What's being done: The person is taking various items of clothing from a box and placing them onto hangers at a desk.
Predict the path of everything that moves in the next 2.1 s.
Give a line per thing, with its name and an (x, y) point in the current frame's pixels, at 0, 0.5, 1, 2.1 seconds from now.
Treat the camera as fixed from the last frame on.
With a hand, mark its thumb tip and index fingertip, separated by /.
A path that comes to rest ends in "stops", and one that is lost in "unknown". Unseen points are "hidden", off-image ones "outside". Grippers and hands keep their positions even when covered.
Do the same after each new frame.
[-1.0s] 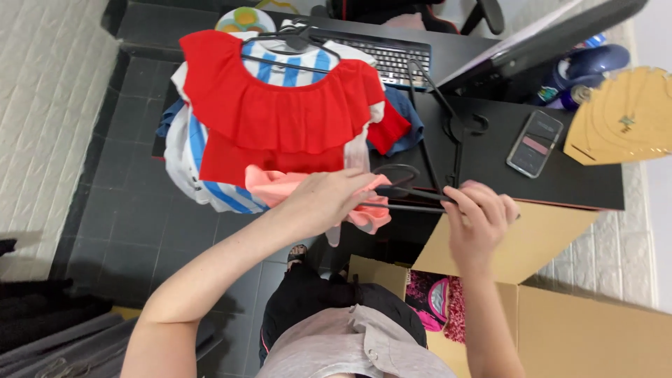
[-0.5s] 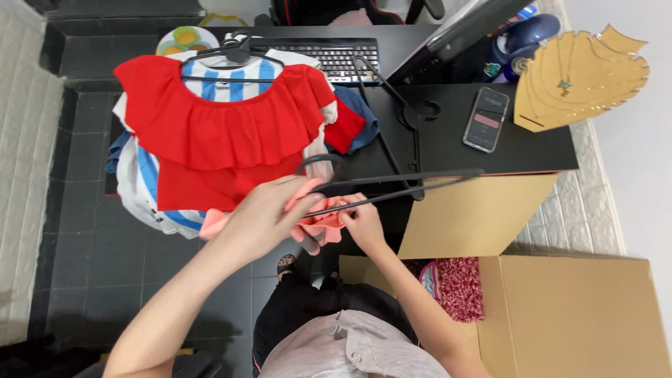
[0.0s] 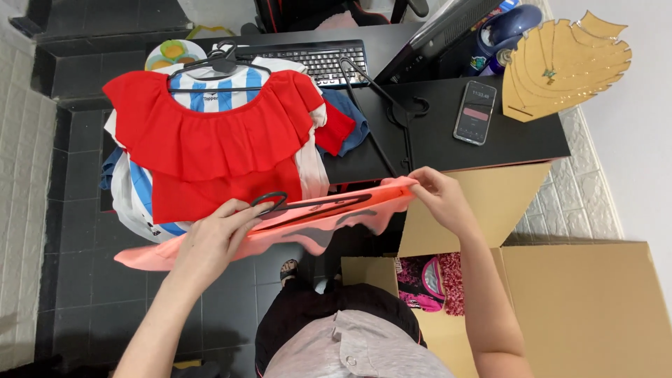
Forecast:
salmon pink shirt: (289, 230) (302, 223) (300, 227) (342, 209)
black plastic hanger: (289, 210) (288, 204) (295, 205) (353, 180)
left hand: (256, 222)/(267, 214) (262, 210)/(273, 194) (273, 212)/(285, 203) (256, 192)/(263, 184)
right hand: (410, 185)/(404, 177) (390, 199)/(389, 176) (389, 194)/(382, 190) (437, 170)/(419, 165)

